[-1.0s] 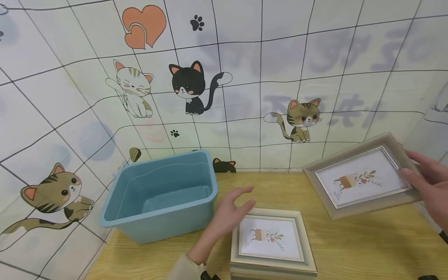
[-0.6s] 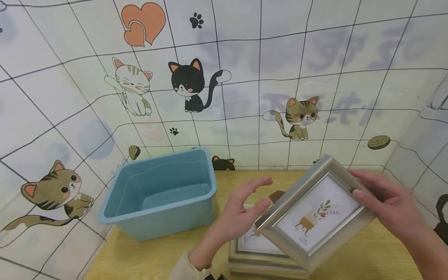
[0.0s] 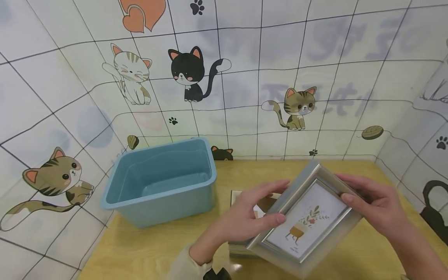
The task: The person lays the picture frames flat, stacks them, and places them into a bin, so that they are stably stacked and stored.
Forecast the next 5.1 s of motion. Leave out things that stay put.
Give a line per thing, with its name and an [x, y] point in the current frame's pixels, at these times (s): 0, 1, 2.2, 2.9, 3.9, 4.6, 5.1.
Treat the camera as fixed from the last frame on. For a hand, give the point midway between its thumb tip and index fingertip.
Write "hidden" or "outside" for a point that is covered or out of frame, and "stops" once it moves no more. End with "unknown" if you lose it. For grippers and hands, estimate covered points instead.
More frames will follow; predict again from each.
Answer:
silver-gray picture frame: [308, 220] [310, 268] [286, 220] [273, 207] [267, 211] [267, 215] [267, 215]
left hand: [290, 199] [303, 233] [250, 194] [249, 178] [245, 183] [155, 177] [122, 179]
right hand: [343, 187] [348, 218] [331, 200] [313, 206] [304, 210] [252, 163] [216, 162]

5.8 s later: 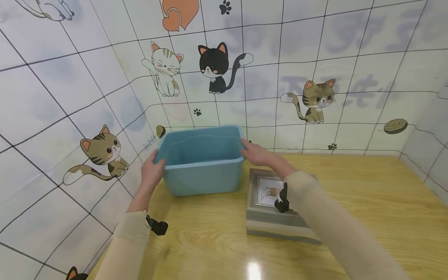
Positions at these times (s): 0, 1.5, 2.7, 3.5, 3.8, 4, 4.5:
blue plastic bin: [202, 159] [256, 151] [273, 150] stops
left hand: [161, 154] [218, 141] [237, 163] [256, 185] stops
right hand: [244, 143] [301, 140] [334, 173] [318, 191] stops

